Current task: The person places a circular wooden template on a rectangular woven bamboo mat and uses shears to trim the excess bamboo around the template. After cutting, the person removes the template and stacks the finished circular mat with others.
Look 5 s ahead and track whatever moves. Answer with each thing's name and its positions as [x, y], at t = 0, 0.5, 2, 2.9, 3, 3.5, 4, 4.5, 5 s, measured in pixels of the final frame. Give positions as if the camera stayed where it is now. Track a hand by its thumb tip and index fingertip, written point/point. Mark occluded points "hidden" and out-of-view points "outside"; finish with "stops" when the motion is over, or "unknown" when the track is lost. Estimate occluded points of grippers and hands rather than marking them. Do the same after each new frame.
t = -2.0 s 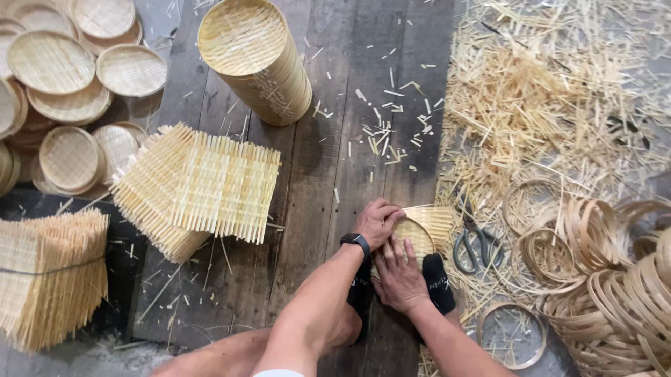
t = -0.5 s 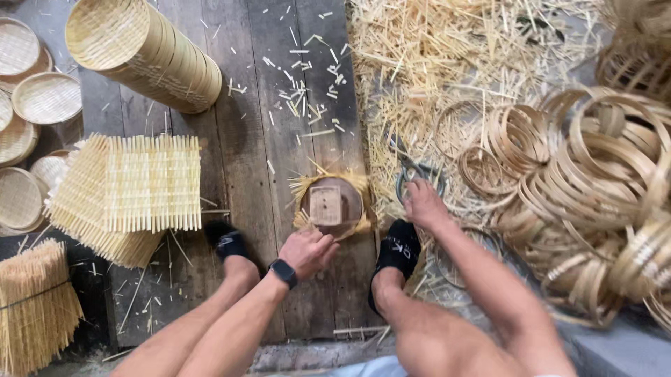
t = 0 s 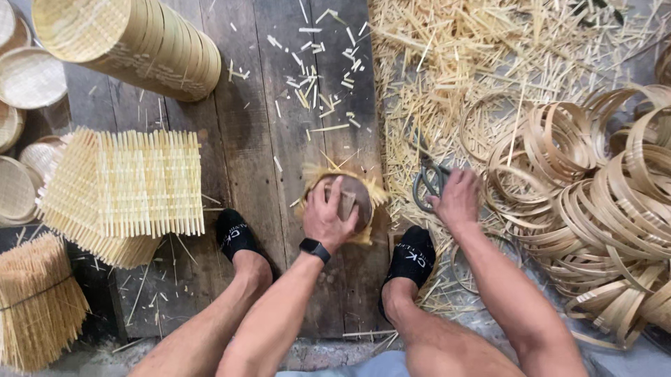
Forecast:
metal shears: [429, 173] [429, 201] [411, 182] [395, 176] [403, 182] [407, 178] [408, 182] [401, 181] [395, 180]
round wooden template with block handle: [343, 203] [345, 200] [346, 191] stops
woven bamboo mat with round rim: [343, 201] [344, 199] [345, 190] [349, 190] stops
left hand: [355, 209]/[339, 176] [355, 219]/[334, 178] [365, 209]/[330, 167] [368, 209]/[335, 171] [362, 210]/[336, 169] [352, 218]/[355, 173] [368, 211]/[356, 175] [350, 230]/[367, 196] [369, 206]/[334, 169]
right hand: [427, 201]/[456, 175] [414, 221]/[419, 221] [420, 189]/[437, 182] [416, 190]/[433, 180] [424, 184]/[434, 181] [426, 190]/[439, 179] [418, 190]/[435, 183] [412, 194]/[430, 178] [410, 193]/[426, 178]

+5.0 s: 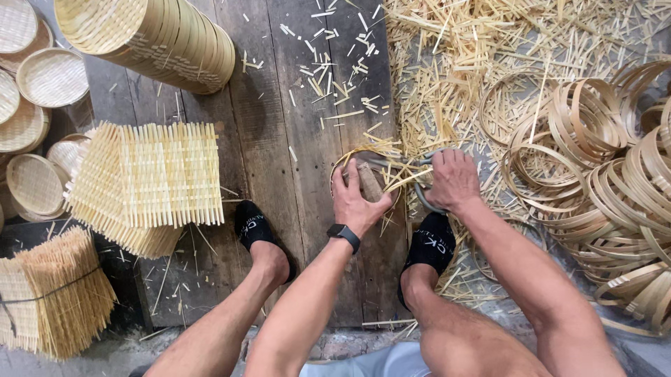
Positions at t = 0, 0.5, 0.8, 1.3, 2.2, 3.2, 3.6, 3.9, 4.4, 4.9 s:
metal shears: [411, 170] [410, 167] [411, 167] [408, 168] [423, 167] [463, 149] stops
round wooden template with block handle: [366, 183] [367, 183] [366, 184] [367, 187] [366, 183] [378, 197] [377, 196] [378, 196] [374, 190] [385, 193]
woven bamboo mat with round rim: [366, 182] [367, 183] [366, 184] [367, 187] [366, 182] [378, 195] [377, 195] [378, 196] [374, 190] [368, 176]
left hand: [386, 195]/[350, 159] [379, 203]/[366, 155] [373, 213]/[382, 166] [361, 214]/[386, 181] [388, 198]/[348, 165] [375, 156]/[370, 152] [349, 189]/[345, 186] [348, 187]/[345, 187] [359, 202]/[363, 207] [355, 190]/[361, 174]
right hand: [427, 182]/[443, 167] [434, 178]/[447, 170] [434, 182]/[448, 166] [433, 182]/[444, 164] [444, 179]/[452, 183] [402, 184]/[407, 183] [485, 82]/[531, 37] [407, 196]/[407, 201] [403, 203]/[400, 204] [380, 199]/[391, 180]

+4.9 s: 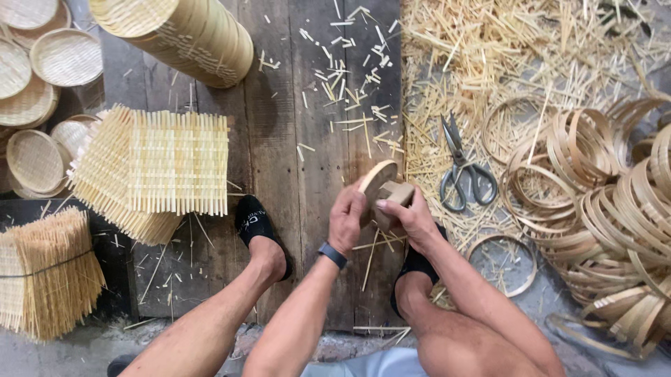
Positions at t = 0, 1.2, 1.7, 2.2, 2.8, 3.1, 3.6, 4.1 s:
round wooden template with block handle: [389, 199] [391, 238] [393, 235] [391, 232] [355, 184] [361, 181] hidden hidden
woven bamboo mat with round rim: [374, 181] [323, 127] outside outside outside stops
rectangular woven bamboo mat: [178, 163] [178, 163] [178, 163] [178, 163] [178, 163] [178, 163] [357, 186] [357, 183]
left hand: [361, 193]/[367, 179] [307, 170]/[316, 157] [143, 16]/[152, 8] [147, 21]/[154, 23] [338, 176]/[335, 172] [260, 160]/[245, 128] [333, 226]/[363, 210] [327, 188]/[321, 182]
right hand: [383, 204]/[394, 188] [407, 241]/[393, 221] [411, 237]/[396, 217] [408, 233]/[393, 215] [397, 174]/[377, 177] [388, 189]/[384, 196] [404, 185]/[397, 183] [389, 188]/[395, 182]

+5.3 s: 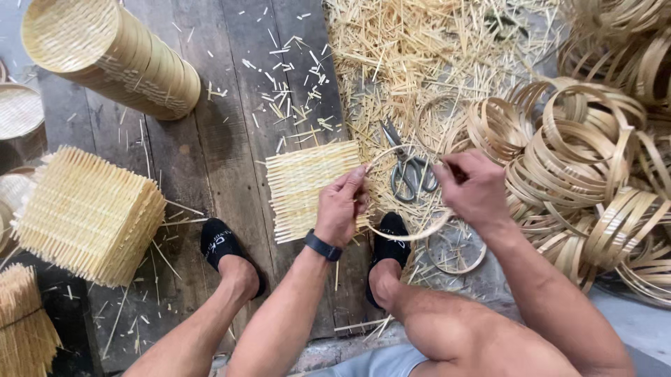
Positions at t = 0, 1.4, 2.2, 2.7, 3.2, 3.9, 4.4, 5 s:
rectangular woven bamboo mat: [315, 190] [315, 190] [315, 190] [315, 190] [315, 190] [312, 183] [323, 162] [309, 181]
thin bamboo hoop: [410, 193] [327, 226] [317, 190] [318, 193] [318, 188] [316, 188] [320, 175] [314, 184]
left hand: [359, 173]/[370, 171] [273, 176]/[269, 200] [286, 190]/[281, 187] [287, 197]/[281, 191] [286, 186]/[280, 185] [291, 169]/[288, 168] [304, 151]/[305, 149] [304, 154]/[303, 152]
right hand: [435, 167]/[441, 160] [349, 170]/[347, 187] [348, 178]/[352, 171] [350, 178]/[352, 174] [345, 173]/[350, 169] [323, 194]/[323, 175] [303, 221]/[299, 186] [301, 179]/[299, 154]

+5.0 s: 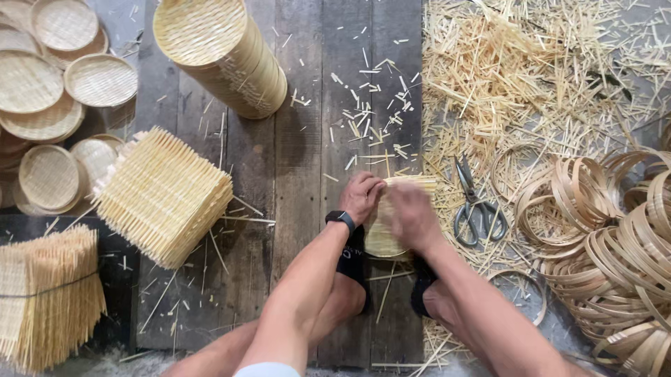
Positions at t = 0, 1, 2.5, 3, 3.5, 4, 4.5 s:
metal shears: [474, 207] [474, 207] [448, 229] [453, 241] [448, 219] [432, 213] [447, 220]
round wooden template with block handle: hidden [388, 204] [392, 220] [392, 215] [396, 222] stops
rectangular woven bamboo mat: [390, 218] [406, 226] [394, 221] [395, 216] [399, 223] [401, 227] [398, 220]
left hand: [384, 185]/[381, 182] [387, 244]/[394, 231] [396, 247]/[397, 205] [406, 234]/[370, 197] [403, 244]/[381, 199] [390, 251]/[398, 198] [401, 244]/[392, 197]
right hand: [381, 213]/[385, 188] [528, 247]/[539, 249] [429, 248]/[434, 252] [446, 253]/[474, 247] [456, 227]/[474, 219] [454, 222]/[466, 217] [459, 224]/[469, 219]

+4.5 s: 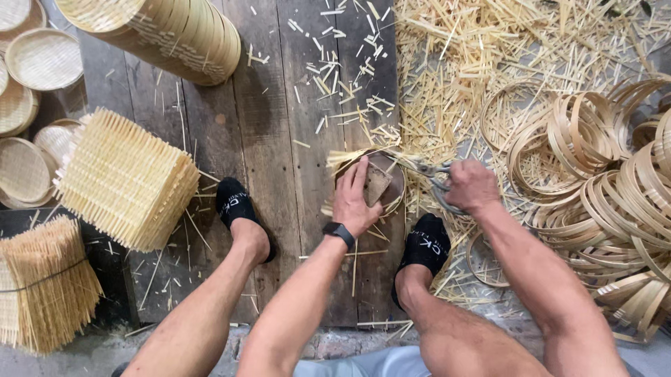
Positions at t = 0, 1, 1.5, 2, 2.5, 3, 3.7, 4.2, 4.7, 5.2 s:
metal shears: [432, 174] [420, 173] [418, 167] [426, 172] [425, 170] [424, 169] [455, 145] [463, 145] stops
round wooden template with block handle: [373, 184] [373, 184] [368, 178] [368, 182] [370, 182] [371, 188] [376, 198] stops
rectangular woven bamboo mat: [371, 181] [369, 179] [366, 173] [367, 181] [368, 182] [370, 188] [368, 191] [377, 203] stops
left hand: [378, 205]/[363, 157] [380, 212]/[387, 173] [387, 199]/[366, 152] [374, 202]/[352, 159] [369, 208]/[372, 164] [361, 208]/[386, 177] [358, 157]/[353, 154] [373, 166]/[369, 165] [338, 189]/[335, 188] [343, 194]/[345, 193]
right hand: [444, 178]/[455, 171] [429, 178]/[449, 168] [435, 174]/[449, 171] [433, 178]/[454, 175] [439, 180]/[453, 171] [447, 183]/[451, 173] [446, 184]/[473, 162] [403, 189]/[407, 190] [442, 165]/[442, 161] [410, 196]/[408, 195]

